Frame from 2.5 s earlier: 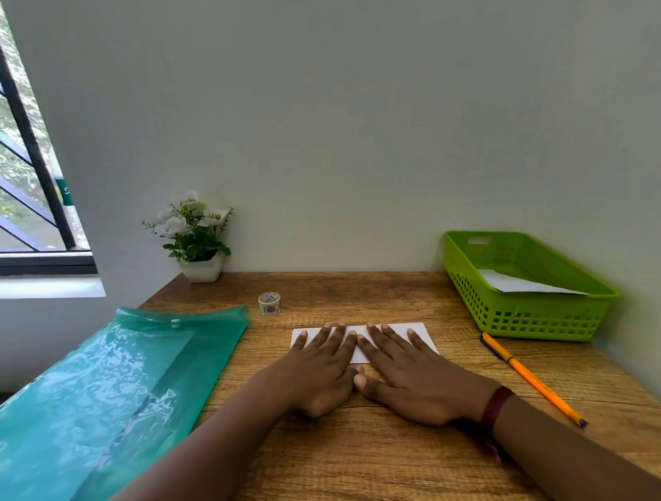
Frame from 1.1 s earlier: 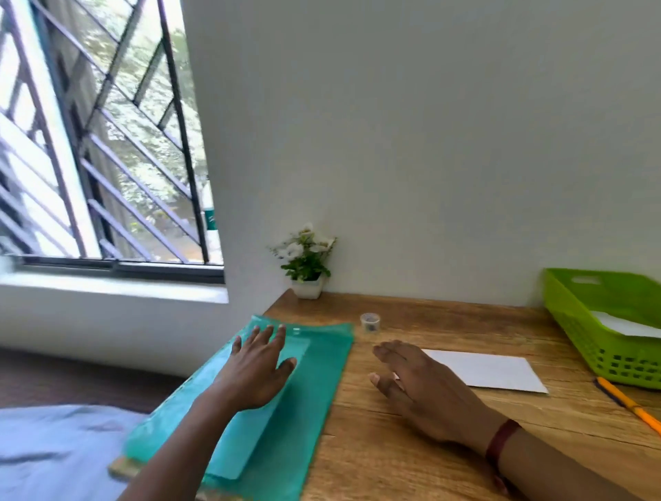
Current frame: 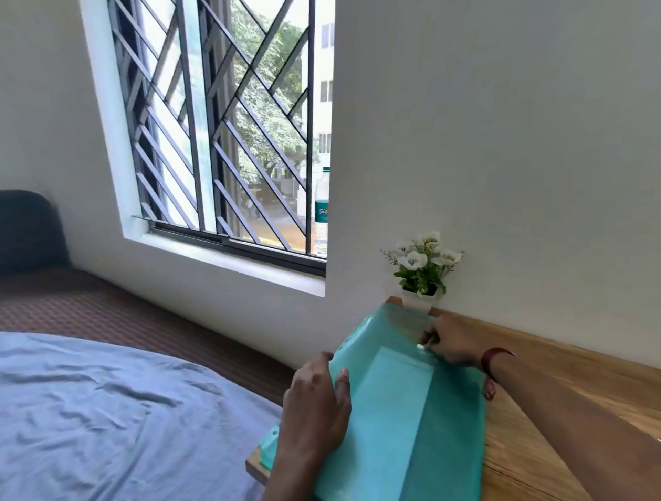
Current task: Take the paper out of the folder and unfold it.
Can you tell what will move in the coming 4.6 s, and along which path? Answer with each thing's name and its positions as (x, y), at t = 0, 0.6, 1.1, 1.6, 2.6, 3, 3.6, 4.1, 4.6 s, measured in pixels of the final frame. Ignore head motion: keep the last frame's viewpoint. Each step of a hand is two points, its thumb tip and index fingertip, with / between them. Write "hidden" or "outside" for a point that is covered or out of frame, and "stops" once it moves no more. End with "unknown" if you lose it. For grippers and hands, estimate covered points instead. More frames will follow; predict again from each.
white envelope: (382, 424) (387, 415) (403, 345) (436, 301) (605, 370) outside outside outside outside
left hand: (344, 365)/(335, 353) (348, 365)/(336, 348) (354, 372)/(337, 345) (356, 373)/(337, 348) (568, 390)/(509, 298) outside/(660, 361) outside outside/(649, 353) outside/(642, 348)
right hand: (425, 348)/(420, 351) (413, 358)/(432, 353) (435, 287)/(430, 280) (461, 245)/(456, 238) outside outside outside outside outside

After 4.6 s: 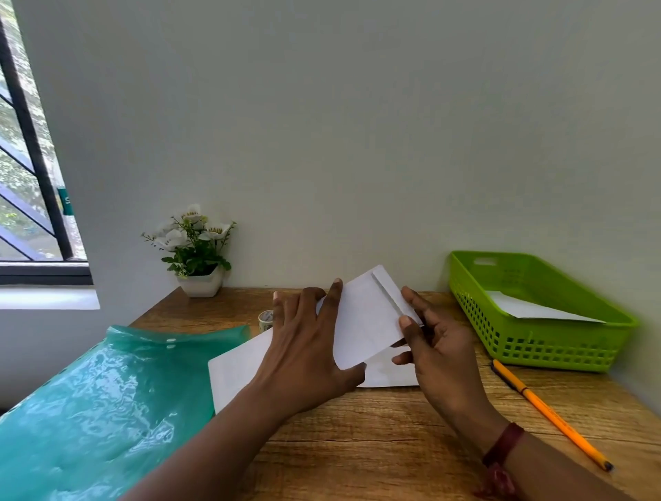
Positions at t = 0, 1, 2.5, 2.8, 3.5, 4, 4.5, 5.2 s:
folded white paper: (384, 372) (384, 372) (384, 372) (384, 372) (355, 367) (359, 364) (410, 330) (399, 338)
white envelope: (325, 343) (296, 342) (335, 329) (325, 336) (283, 306) (282, 306) (252, 304) (260, 316)
left hand: (367, 365)/(334, 277) (359, 380)/(345, 285) (314, 362)/(321, 292) (323, 374)/(327, 296) (306, 330)/(282, 275) (304, 328)/(285, 272) (264, 332)/(256, 268) (275, 348)/(278, 277)
right hand: (401, 318)/(405, 286) (387, 332)/(382, 315) (411, 332)/(412, 332) (399, 340)/(399, 338) (365, 380)/(364, 341) (362, 384)/(370, 334) (429, 317)/(433, 311) (415, 320)/(416, 310)

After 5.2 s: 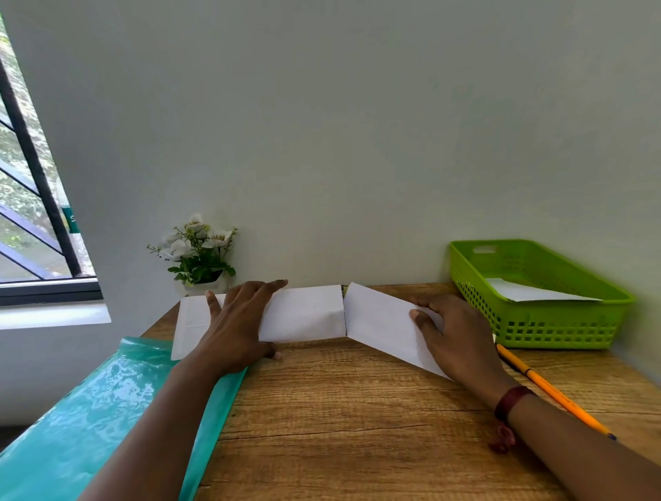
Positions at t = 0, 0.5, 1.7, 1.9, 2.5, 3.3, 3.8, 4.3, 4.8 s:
folded white paper: (405, 331) (401, 340) (397, 294) (392, 295) hidden hidden hidden hidden hidden
white envelope: (266, 317) (277, 325) (293, 321) (294, 321) (311, 324) (339, 337) (372, 385) (368, 400) (377, 408)
left hand: (283, 347)/(281, 279) (291, 355)/(298, 282) (322, 346)/(303, 281) (324, 348)/(306, 282) (340, 352)/(323, 283) (385, 351)/(348, 291) (372, 341)/(355, 325) (357, 326)/(349, 319) (366, 333)/(364, 341)
right hand: (416, 311)/(417, 301) (412, 312)/(409, 308) (415, 302)/(426, 272) (410, 303)/(419, 275) (389, 317)/(395, 279) (397, 317)/(406, 301) (412, 313)/(413, 295) (391, 329)/(380, 319) (369, 331)/(378, 326)

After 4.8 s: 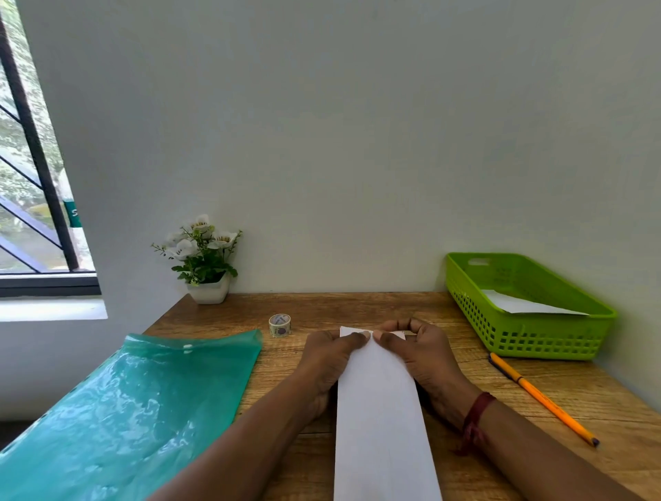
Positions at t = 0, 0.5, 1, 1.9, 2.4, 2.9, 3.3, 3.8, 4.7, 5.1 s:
white envelope: (379, 410) (389, 413) (350, 386) (372, 313) (370, 338) (369, 360) (367, 360) (377, 357) stops
left hand: (370, 338)/(367, 346) (365, 341)/(355, 347) (289, 309)/(283, 318) (287, 307)/(288, 311) (285, 330)/(298, 328) (306, 342)/(304, 340) (336, 351)/(327, 334) (363, 366)/(358, 333) stops
right hand: (373, 336)/(382, 332) (392, 331)/(385, 317) (363, 405)/(353, 377) (426, 319)/(428, 313) (428, 347)/(420, 336) (399, 371)/(386, 337) (384, 359)/(384, 337) (371, 366)/(366, 336) (377, 363)/(387, 333) (387, 359)/(404, 331)

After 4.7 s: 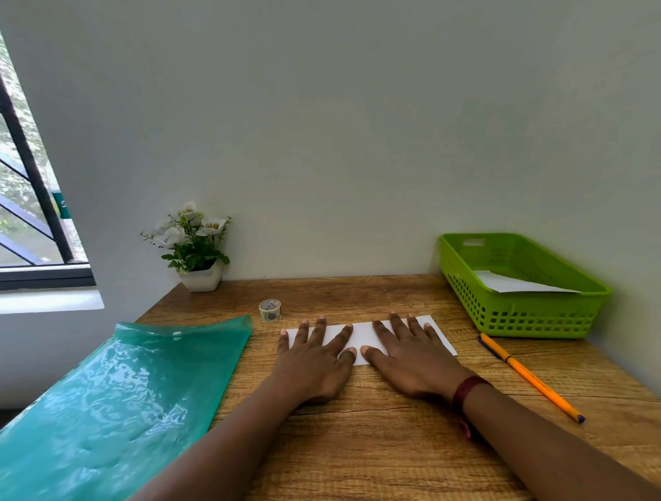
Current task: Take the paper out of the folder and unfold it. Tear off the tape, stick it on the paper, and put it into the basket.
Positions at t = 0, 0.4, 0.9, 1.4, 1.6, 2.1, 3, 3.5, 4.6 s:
small roll of patterned tape: (270, 310) (270, 310) (270, 310) (273, 308) (276, 306) (341, 300) (359, 306) (359, 306) (365, 313)
left hand: (353, 349)/(348, 319) (352, 351)/(349, 321) (338, 326)/(326, 302) (270, 311)/(272, 304) (272, 311)/(279, 306) (342, 308)/(342, 306) (368, 323)/(367, 315) (369, 318)/(366, 314) (370, 321)/(371, 324)
right hand: (365, 346)/(377, 315) (376, 341)/(394, 313) (377, 327)/(382, 304) (368, 333)/(360, 321) (369, 331)/(362, 319) (368, 319)/(365, 299) (371, 312)/(370, 303) (372, 309)/(371, 307) (378, 304)/(375, 301)

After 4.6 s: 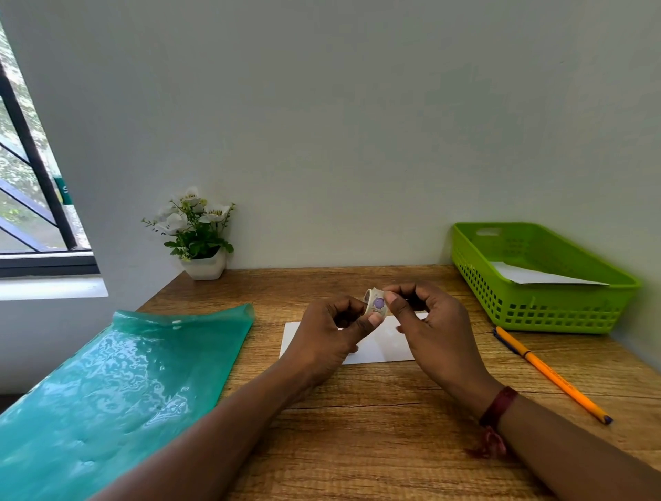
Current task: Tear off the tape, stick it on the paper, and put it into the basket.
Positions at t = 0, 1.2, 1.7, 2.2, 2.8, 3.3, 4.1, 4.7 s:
small roll of patterned tape: (376, 303) (367, 306) (365, 309) (360, 305) (309, 279) (283, 304) stops
piece of patterned tape: hidden hidden hidden (380, 297) (406, 293) (412, 299) (439, 312) (446, 316)
left hand: (380, 312)/(381, 315) (355, 301)/(367, 307) (350, 299)/(362, 308) (345, 296)/(356, 304) (298, 284)/(305, 282) (278, 304)/(283, 298) (324, 309)/(334, 284) (442, 335)/(428, 317)
right hand: (389, 294)/(386, 291) (384, 298)/(385, 298) (385, 298)/(384, 297) (390, 293)/(388, 293) (413, 285)/(406, 292) (417, 291)/(413, 302) (452, 305)/(436, 309) (458, 309)/(441, 306)

